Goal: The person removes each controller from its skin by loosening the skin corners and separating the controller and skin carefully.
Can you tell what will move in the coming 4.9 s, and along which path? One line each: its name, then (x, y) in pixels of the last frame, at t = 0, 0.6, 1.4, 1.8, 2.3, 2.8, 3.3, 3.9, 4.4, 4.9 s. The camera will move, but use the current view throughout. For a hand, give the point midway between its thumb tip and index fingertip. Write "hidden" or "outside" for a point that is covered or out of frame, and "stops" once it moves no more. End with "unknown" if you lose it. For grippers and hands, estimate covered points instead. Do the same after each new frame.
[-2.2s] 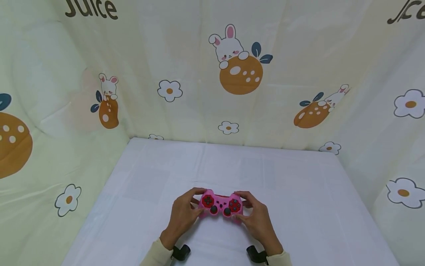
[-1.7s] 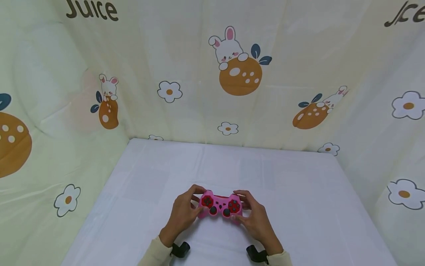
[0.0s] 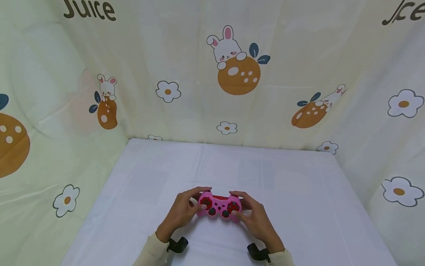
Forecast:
right hand: (237, 201) (235, 200) (235, 198) (235, 198) (234, 199) (231, 199) (227, 201) (229, 201) (229, 203) (233, 202)

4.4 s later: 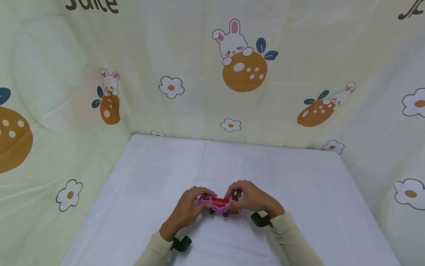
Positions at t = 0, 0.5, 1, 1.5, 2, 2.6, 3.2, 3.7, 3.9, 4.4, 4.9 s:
right hand: (232, 201) (236, 201) (237, 199) (239, 203) (237, 205) (239, 205) (241, 205) (241, 203) (240, 204) (240, 203) (244, 208)

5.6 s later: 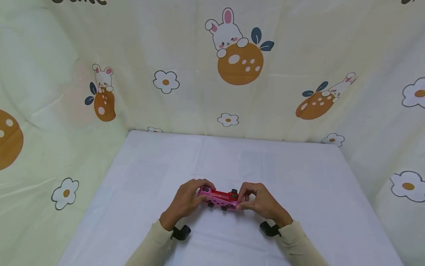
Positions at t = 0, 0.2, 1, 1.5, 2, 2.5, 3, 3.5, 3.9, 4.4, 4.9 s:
left hand: (219, 191) (219, 191) (219, 193) (219, 194) (223, 193) (223, 194) (221, 197) (218, 197) stops
right hand: (244, 202) (244, 201) (244, 197) (228, 197) (228, 198) (228, 198) (228, 201) stops

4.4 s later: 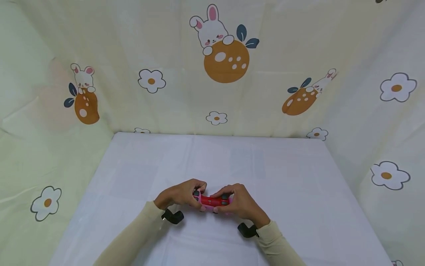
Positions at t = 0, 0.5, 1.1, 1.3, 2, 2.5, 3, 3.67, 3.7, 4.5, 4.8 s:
left hand: (207, 199) (208, 196) (206, 192) (206, 191) (205, 193) (208, 191) (208, 191) (207, 192) (207, 192) (202, 194) (203, 189)
right hand: (219, 202) (220, 200) (220, 197) (220, 197) (220, 197) (220, 196) (220, 196) (220, 196) (220, 196) (221, 195) (221, 192)

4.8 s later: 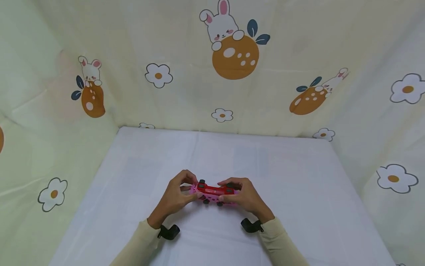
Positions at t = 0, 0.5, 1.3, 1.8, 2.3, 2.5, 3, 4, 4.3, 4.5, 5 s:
red game controller: (214, 192) (215, 190) (216, 189) stops
pink silicone controller skin: (213, 197) (215, 194) (215, 193) (215, 192) (215, 192) (215, 189) stops
left hand: (207, 186) (208, 183) (209, 183) (208, 183) (208, 182) (208, 180) (209, 179) (210, 176) (209, 175) (209, 176) (209, 182)
right hand: (225, 190) (238, 192) (240, 192) (240, 192) (241, 192) (240, 190) (242, 190) (242, 185) stops

